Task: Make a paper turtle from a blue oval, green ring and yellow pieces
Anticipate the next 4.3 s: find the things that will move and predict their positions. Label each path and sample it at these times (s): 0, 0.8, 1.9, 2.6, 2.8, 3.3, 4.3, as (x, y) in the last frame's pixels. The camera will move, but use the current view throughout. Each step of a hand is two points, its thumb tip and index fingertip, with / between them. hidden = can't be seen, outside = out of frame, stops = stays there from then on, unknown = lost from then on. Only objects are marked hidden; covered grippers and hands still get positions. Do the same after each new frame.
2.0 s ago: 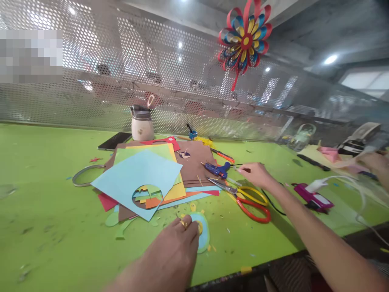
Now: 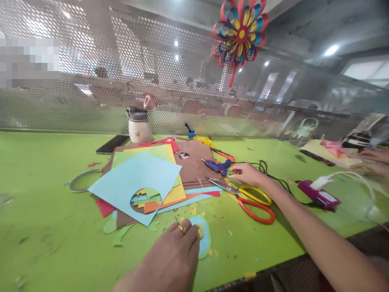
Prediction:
light blue paper sheet with oval hole: (136, 182) (136, 182) (136, 182) (133, 186) (137, 180) (139, 163) (153, 203)
left hand: (195, 255)/(200, 243) (196, 256)/(201, 243) (197, 260)/(199, 250) (198, 256)/(199, 248) (198, 253)/(198, 247) (198, 262)/(198, 255) (202, 247)/(195, 255)
right hand: (228, 173)/(226, 168) (185, 192)/(182, 186) (172, 205)/(161, 198) (146, 213)/(159, 195) (160, 191)/(160, 180) (170, 164)/(171, 157) (143, 167)/(140, 160)

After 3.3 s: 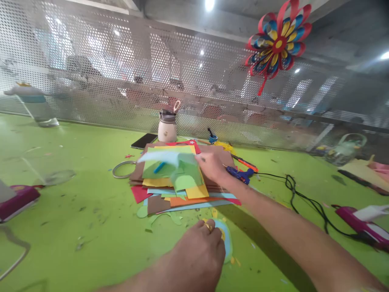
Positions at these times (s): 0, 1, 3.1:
light blue paper sheet with oval hole: (168, 159) (177, 197) (178, 192)
bright blue pen: (159, 168) (159, 168) (201, 178)
left hand: (221, 262)/(220, 255) (224, 249)/(216, 254) unknown
right hand: (195, 163)/(195, 157) (172, 163)/(169, 156) (204, 188)/(195, 181)

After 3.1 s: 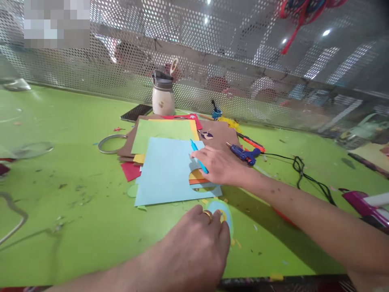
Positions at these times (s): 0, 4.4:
light blue paper sheet with oval hole: (173, 170) (172, 147)
bright blue pen: (199, 157) (219, 185)
right hand: (202, 168)/(192, 159) (209, 188)/(216, 195)

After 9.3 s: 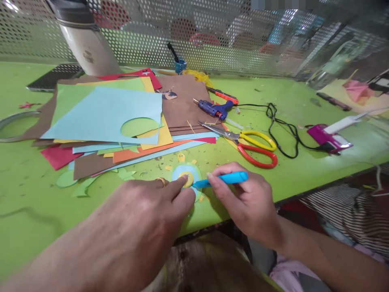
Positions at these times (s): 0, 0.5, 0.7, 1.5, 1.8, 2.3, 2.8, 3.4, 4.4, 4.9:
bright blue pen: (221, 180) (221, 208) (209, 214) (194, 227) (199, 225) (209, 227) (213, 220) (219, 217) (228, 157) (216, 144)
small round yellow cap: hidden (190, 187) (189, 185) (187, 181) (188, 182) (188, 182) (188, 180) (188, 180) (186, 185) (183, 183)
right hand: (211, 180)/(212, 185) (211, 212)/(205, 207) (201, 221)/(192, 209) (184, 225)/(179, 215) (191, 227)/(185, 213) (201, 228)/(193, 216) (207, 224)/(198, 215) (213, 219)/(204, 213) (222, 166)/(212, 155) (210, 150)/(202, 144)

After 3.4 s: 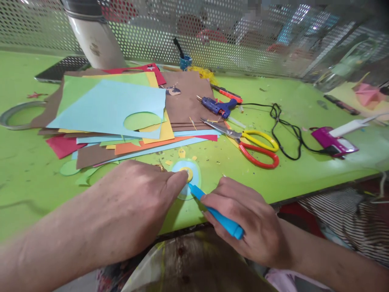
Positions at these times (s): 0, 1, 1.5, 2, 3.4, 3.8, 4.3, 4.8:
bright blue pen: (216, 212) (228, 153) (216, 141) (221, 142) (195, 117) (166, 120) (173, 110) (178, 109)
small round yellow cap: (187, 174) (184, 179) (182, 177) (106, 174) (80, 184) (75, 184) (135, 172) (140, 151)
stack of colored paper sheets: (134, 112) (134, 112) (134, 112) (134, 112) (134, 112) (130, 115) (129, 108) (128, 106)
left hand: (162, 194)/(184, 194) (170, 183)/(186, 181) (186, 179)/(182, 177) (110, 177)/(117, 163) (86, 189)/(101, 163) (79, 189)/(88, 165) (138, 174)/(139, 172) (135, 155)/(136, 157)
right hand: (209, 214)/(201, 208) (221, 162)/(212, 152) (210, 147)/(202, 140) (214, 145)/(206, 138) (191, 152)/(187, 141) (186, 138)/(174, 140) (183, 132)/(174, 130) (183, 132)/(172, 126)

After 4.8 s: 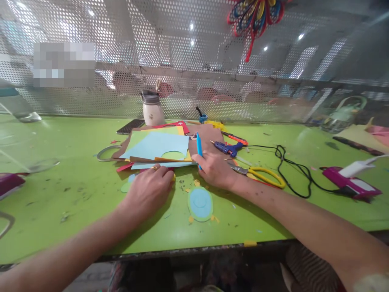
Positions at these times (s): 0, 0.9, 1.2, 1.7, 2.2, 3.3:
bright blue pen: (199, 149) (211, 152) (217, 160) (225, 165) (225, 169) (228, 167)
left hand: (170, 180)/(169, 182) (171, 177)/(177, 181) (174, 178)/(183, 177) (176, 177)/(181, 178) (191, 212)/(195, 180) (189, 199)/(195, 188)
right hand: (202, 165)/(195, 161) (209, 168)/(198, 158) (214, 165)/(205, 155) (219, 173)/(211, 165) (218, 183)/(212, 173) (224, 175)/(218, 160)

